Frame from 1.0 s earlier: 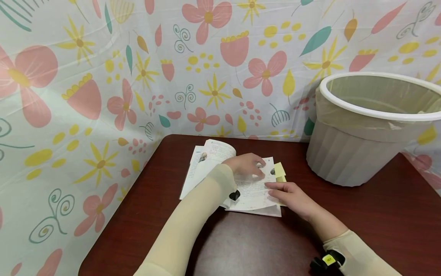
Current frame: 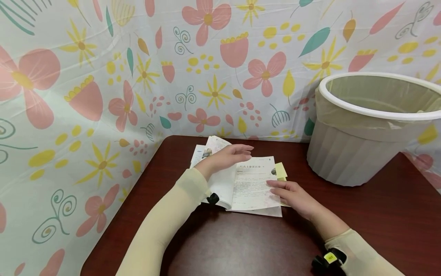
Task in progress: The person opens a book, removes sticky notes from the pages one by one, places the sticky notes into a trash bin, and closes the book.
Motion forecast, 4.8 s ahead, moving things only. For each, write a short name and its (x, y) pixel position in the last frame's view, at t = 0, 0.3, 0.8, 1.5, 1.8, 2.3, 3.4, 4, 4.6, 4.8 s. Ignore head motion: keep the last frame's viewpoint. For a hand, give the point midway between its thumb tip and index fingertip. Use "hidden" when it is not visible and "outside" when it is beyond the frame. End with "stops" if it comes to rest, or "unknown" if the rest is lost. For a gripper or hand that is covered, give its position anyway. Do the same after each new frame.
left hand: (260, 153) (252, 161) (233, 177) unknown
right hand: (275, 186) (278, 183) (286, 176) (288, 174) (283, 176) (275, 178) (256, 149) (222, 181) (219, 202) (223, 203)

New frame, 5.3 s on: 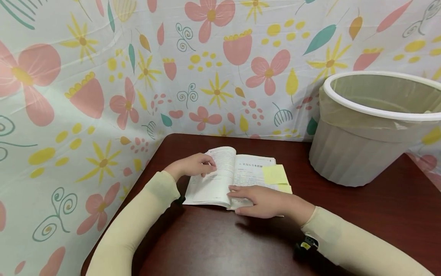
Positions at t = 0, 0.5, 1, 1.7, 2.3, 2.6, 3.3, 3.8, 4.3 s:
yellow sticky note: (275, 174) (275, 174) (275, 174) (278, 175) (279, 175) (279, 175) (278, 176) (281, 180) (287, 187)
left hand: (223, 170) (237, 147) (265, 139) (272, 168) (272, 175) stops
right hand: (239, 202) (272, 180) (286, 169) (287, 167) (287, 166) (286, 168) (287, 174) (287, 176) (287, 178)

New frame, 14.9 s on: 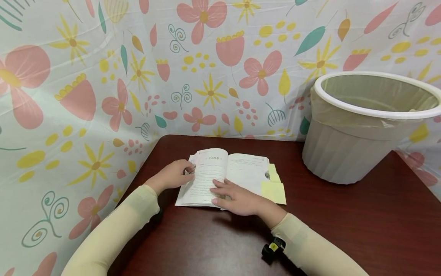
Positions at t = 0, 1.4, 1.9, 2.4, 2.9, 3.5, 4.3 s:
yellow sticky note: (274, 192) (274, 192) (273, 194) (273, 194) (273, 195) (270, 198) (268, 209)
left hand: (202, 175) (263, 145) (266, 168) (265, 175) stops
right hand: (219, 196) (276, 187) (279, 186) (285, 186) (280, 188) (276, 195) (275, 201)

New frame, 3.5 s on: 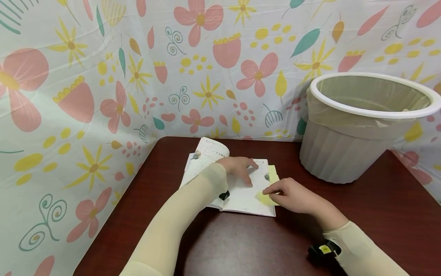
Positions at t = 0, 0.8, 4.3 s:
yellow sticky note: (267, 198) (265, 208) (353, 105)
right hand: (274, 195) (272, 201) (354, 35)

